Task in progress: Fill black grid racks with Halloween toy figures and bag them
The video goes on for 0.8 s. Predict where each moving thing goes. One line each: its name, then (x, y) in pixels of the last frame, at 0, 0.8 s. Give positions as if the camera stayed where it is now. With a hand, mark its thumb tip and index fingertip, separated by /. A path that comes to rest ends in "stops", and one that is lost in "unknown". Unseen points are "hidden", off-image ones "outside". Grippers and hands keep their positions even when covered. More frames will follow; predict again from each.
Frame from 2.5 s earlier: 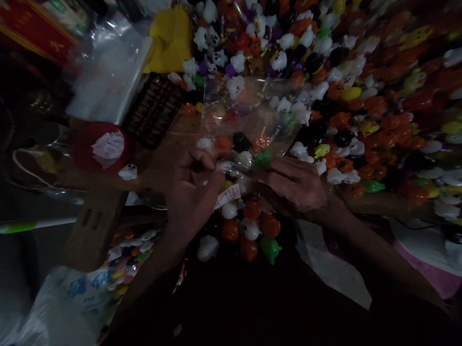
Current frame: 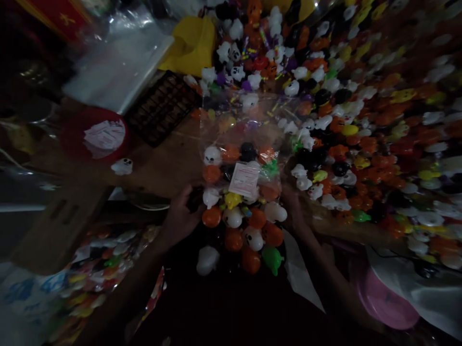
small white paper label: (245, 180) (237, 206)
left hand: (211, 199)/(207, 187) (189, 227)/(189, 228)
right hand: (264, 204)/(260, 191) (263, 224)/(267, 205)

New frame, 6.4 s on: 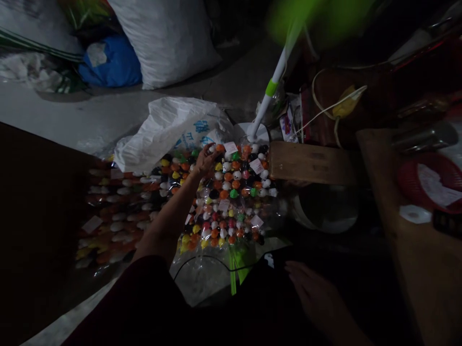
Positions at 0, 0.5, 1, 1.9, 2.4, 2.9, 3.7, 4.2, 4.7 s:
black grid rack: (449, 224) (449, 224) (449, 224) (449, 224) (449, 224) (449, 224) (449, 224) (449, 224) outside
right hand: (299, 275)/(282, 270) (298, 278)/(285, 272) (301, 282)/(288, 273) (312, 284)/(300, 276) (330, 293)/(316, 279) outside/(384, 321) unknown

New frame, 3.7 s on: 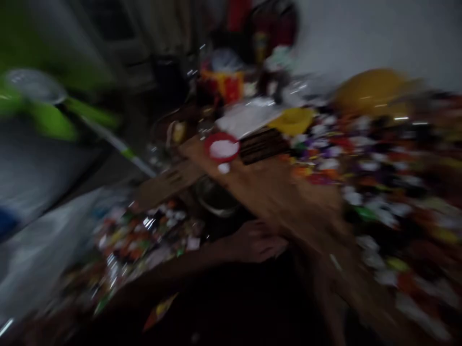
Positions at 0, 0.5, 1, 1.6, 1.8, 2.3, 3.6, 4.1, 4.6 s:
black grid rack: (263, 145) (263, 145) (279, 139) (297, 202) (290, 203) (291, 210) (316, 212) (319, 213) (321, 214)
red toy figure with purple collar: hidden hidden hidden hidden hidden (326, 183) (315, 193) (317, 180) (292, 182)
left hand: (283, 251)/(290, 251) (286, 246)/(289, 232) (283, 243)/(291, 237) (293, 193)/(287, 191) (288, 204)/(279, 198) (275, 206)/(279, 184) unknown

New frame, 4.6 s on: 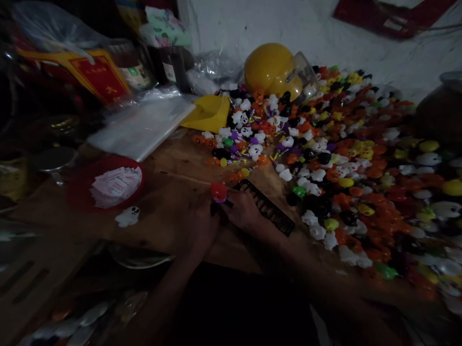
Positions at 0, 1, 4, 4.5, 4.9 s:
black grid rack: (258, 213) (253, 224) (250, 230) stops
white skull toy with purple collar: (246, 132) (246, 132) (246, 132) (231, 145) (240, 162)
small white figure with red mouth: (207, 135) (207, 135) hidden (205, 136) (185, 140)
left hand: (212, 209)/(217, 201) (220, 204)/(219, 202) (198, 132)/(195, 132) (208, 144)/(205, 139) (190, 146)/(184, 134)
right hand: (220, 204)/(215, 205) (240, 162)/(236, 164) unknown

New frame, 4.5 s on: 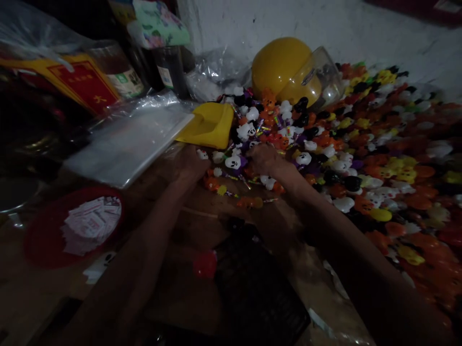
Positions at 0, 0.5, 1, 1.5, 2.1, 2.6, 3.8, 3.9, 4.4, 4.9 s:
black grid rack: (258, 286) (258, 286) (258, 286) (243, 282) (242, 293) (244, 292) (256, 290) (255, 288) (255, 284) (260, 289)
red toy figure with purple collar: (205, 263) (205, 263) (205, 263) (208, 250) (193, 274) (203, 266) stops
white skull toy with purple collar: (233, 161) (244, 203) (241, 228) (243, 230) (240, 236) (231, 235) (219, 241) (221, 239) (226, 234) (225, 241)
small white figure with red mouth: (202, 154) (174, 160) (153, 262) (155, 298) (183, 285) (193, 268) (226, 310) (224, 306) (224, 300) (224, 309)
left hand: (206, 161)/(203, 155) (184, 167)/(176, 154) (180, 240)/(173, 243) (179, 286)/(179, 260) (208, 277)/(194, 241) (211, 260)/(202, 249) (229, 295)/(233, 262) (229, 293)/(234, 262) (227, 292)/(234, 259) (228, 294)/(235, 264)
right hand: (254, 161)/(248, 161) (234, 234)/(232, 231) (222, 246)/(219, 241) (225, 244)/(223, 240) (227, 250)/(219, 244) (218, 247)/(219, 252) (265, 245)/(256, 245) (263, 249)/(254, 248) (250, 254)/(258, 246) (256, 239)/(252, 238)

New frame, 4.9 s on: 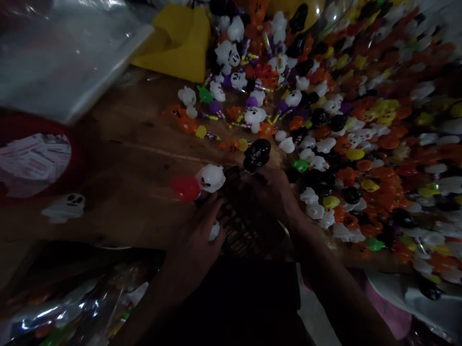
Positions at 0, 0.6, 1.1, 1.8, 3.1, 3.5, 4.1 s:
black grid rack: (247, 217) (238, 221) (244, 216) (240, 215) (239, 216) (236, 214) (240, 223)
red toy figure with purple collar: (186, 187) (176, 190) (182, 185) (166, 189) (180, 179) stops
white skull toy with purple collar: (211, 178) (203, 179) (207, 175) (189, 179) (205, 173) (207, 173) (203, 170)
small white figure with red mouth: (214, 231) (213, 232) (217, 228) (208, 232) (191, 231) (200, 244) hidden
black toy figure: (257, 155) (236, 156) (227, 164) (213, 166) (227, 164) (228, 162) (221, 158)
orange pumpkin toy with yellow collar: (231, 144) (231, 144) (231, 144) (260, 149) (250, 153) (250, 151) (242, 148)
white ghost toy figure: (255, 116) (255, 116) (255, 116) (255, 116) (255, 116) (255, 116) (223, 198)
left hand: (217, 221)/(223, 199) (218, 222)/(222, 199) (218, 222)/(224, 199) (211, 224)/(216, 201) (207, 219)/(209, 207) (200, 233)/(209, 209) (194, 261)/(207, 226)
right hand: (243, 176)/(239, 176) (225, 174)/(222, 178) (244, 163)/(238, 152) (242, 168)/(240, 170) (262, 143)/(256, 140) (254, 113)/(267, 111) (203, 220)/(205, 219)

